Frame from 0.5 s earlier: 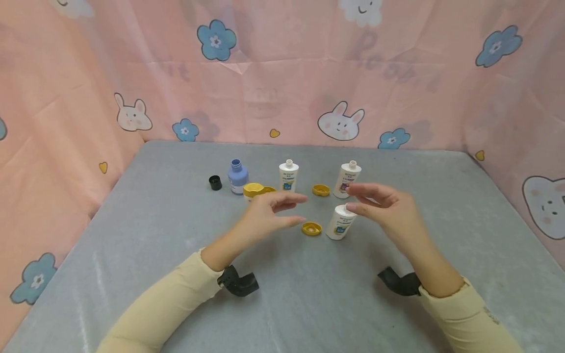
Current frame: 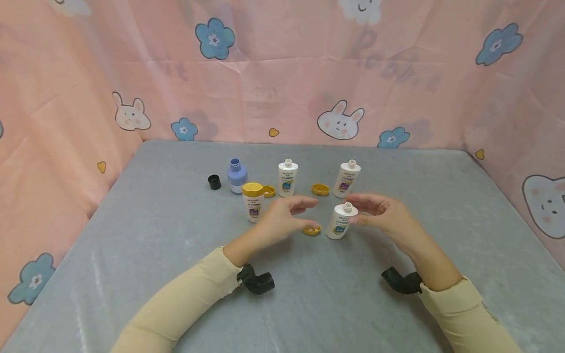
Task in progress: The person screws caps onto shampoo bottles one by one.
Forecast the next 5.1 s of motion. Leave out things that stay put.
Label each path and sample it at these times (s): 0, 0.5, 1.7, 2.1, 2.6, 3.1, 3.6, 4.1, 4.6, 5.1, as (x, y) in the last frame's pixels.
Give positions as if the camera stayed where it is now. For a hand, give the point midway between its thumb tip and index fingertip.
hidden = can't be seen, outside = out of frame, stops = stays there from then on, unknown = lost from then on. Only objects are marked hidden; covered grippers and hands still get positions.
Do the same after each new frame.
white shampoo bottle with teal label: (341, 223) (340, 222) (340, 222) (339, 216) (334, 207) (334, 210) (333, 212) (331, 214) (331, 217) (330, 219)
yellow oval bottle cap: (312, 230) (311, 226) (310, 224) (307, 205) (306, 196) (305, 193) (303, 191) (303, 191) (308, 195) (311, 200)
left hand: (327, 214) (327, 221) (322, 223) (318, 207) (316, 197) (314, 194) (310, 191) (310, 190) (314, 193) (316, 197)
right hand: (354, 208) (347, 214) (347, 216) (344, 208) (339, 198) (337, 201) (335, 204) (333, 206) (331, 208) (329, 211)

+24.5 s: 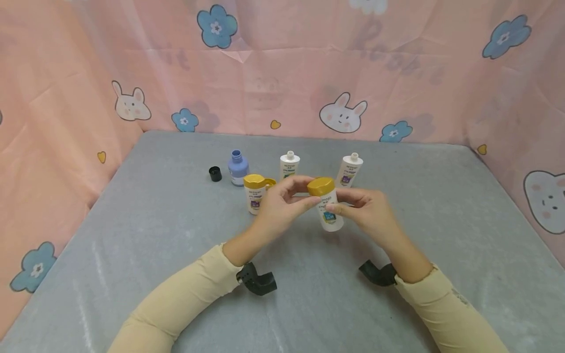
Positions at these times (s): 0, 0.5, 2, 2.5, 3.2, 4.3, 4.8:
white shampoo bottle with teal label: (329, 212) (320, 212) stops
left hand: (326, 191) (324, 191) (324, 195) (320, 189) (323, 174) (333, 177) (332, 179)
right hand: (333, 198) (329, 200) (329, 201) (330, 202) (377, 165) (361, 168) (358, 170)

